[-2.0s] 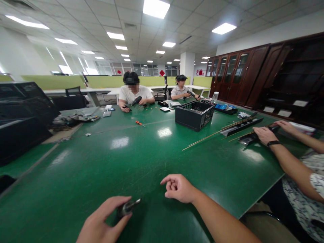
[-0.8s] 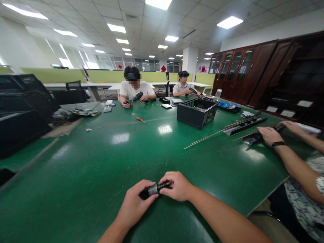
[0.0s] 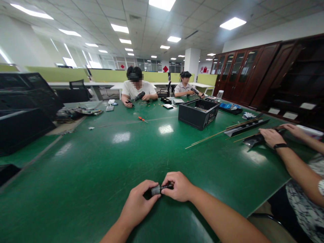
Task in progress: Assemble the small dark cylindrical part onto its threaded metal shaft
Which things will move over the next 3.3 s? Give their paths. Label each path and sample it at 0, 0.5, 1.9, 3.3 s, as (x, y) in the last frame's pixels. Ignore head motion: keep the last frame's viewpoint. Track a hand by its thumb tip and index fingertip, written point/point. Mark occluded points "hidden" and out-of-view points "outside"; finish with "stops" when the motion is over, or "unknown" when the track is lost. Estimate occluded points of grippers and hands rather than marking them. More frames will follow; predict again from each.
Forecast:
right hand: (162, 192)/(162, 189) (163, 192)/(164, 188) (166, 191)/(166, 188) (169, 188)/(170, 184)

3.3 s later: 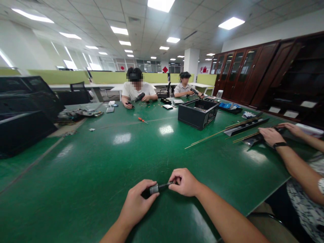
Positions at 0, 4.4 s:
dark cylindrical part with silver collar and threaded metal shaft: (155, 189) (136, 203)
left hand: (156, 193)/(156, 185) (148, 205)/(147, 198)
right hand: (169, 188)/(170, 184) (170, 201)/(163, 181)

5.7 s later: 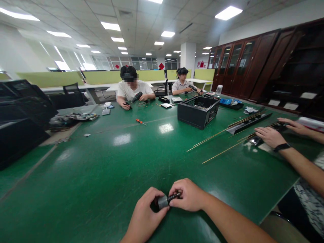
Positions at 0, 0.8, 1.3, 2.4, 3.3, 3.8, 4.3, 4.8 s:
right hand: (172, 205)/(170, 200) (172, 204)/(172, 200) (173, 205)/(172, 200) (174, 203)/(173, 199) (176, 202)/(176, 198) stops

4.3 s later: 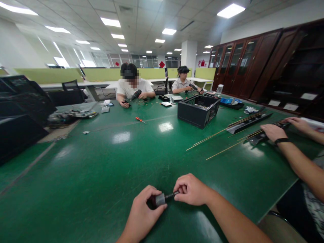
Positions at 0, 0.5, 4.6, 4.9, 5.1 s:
dark cylindrical part with silver collar and threaded metal shaft: (161, 200) (161, 200) hidden (114, 229) (156, 200)
right hand: (176, 200)/(176, 196) (176, 199)/(176, 195) (175, 208)/(168, 200) (174, 200)/(169, 188) (174, 200)/(168, 182)

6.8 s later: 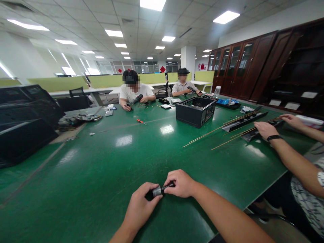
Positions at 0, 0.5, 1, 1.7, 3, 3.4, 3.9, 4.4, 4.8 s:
right hand: (165, 192)/(164, 189) (165, 192)/(165, 189) (166, 192)/(166, 189) (167, 192)/(167, 188) (166, 193)/(168, 191) (167, 191)/(168, 189) (168, 192)/(169, 190) (169, 189)/(170, 186) (170, 188)/(171, 186)

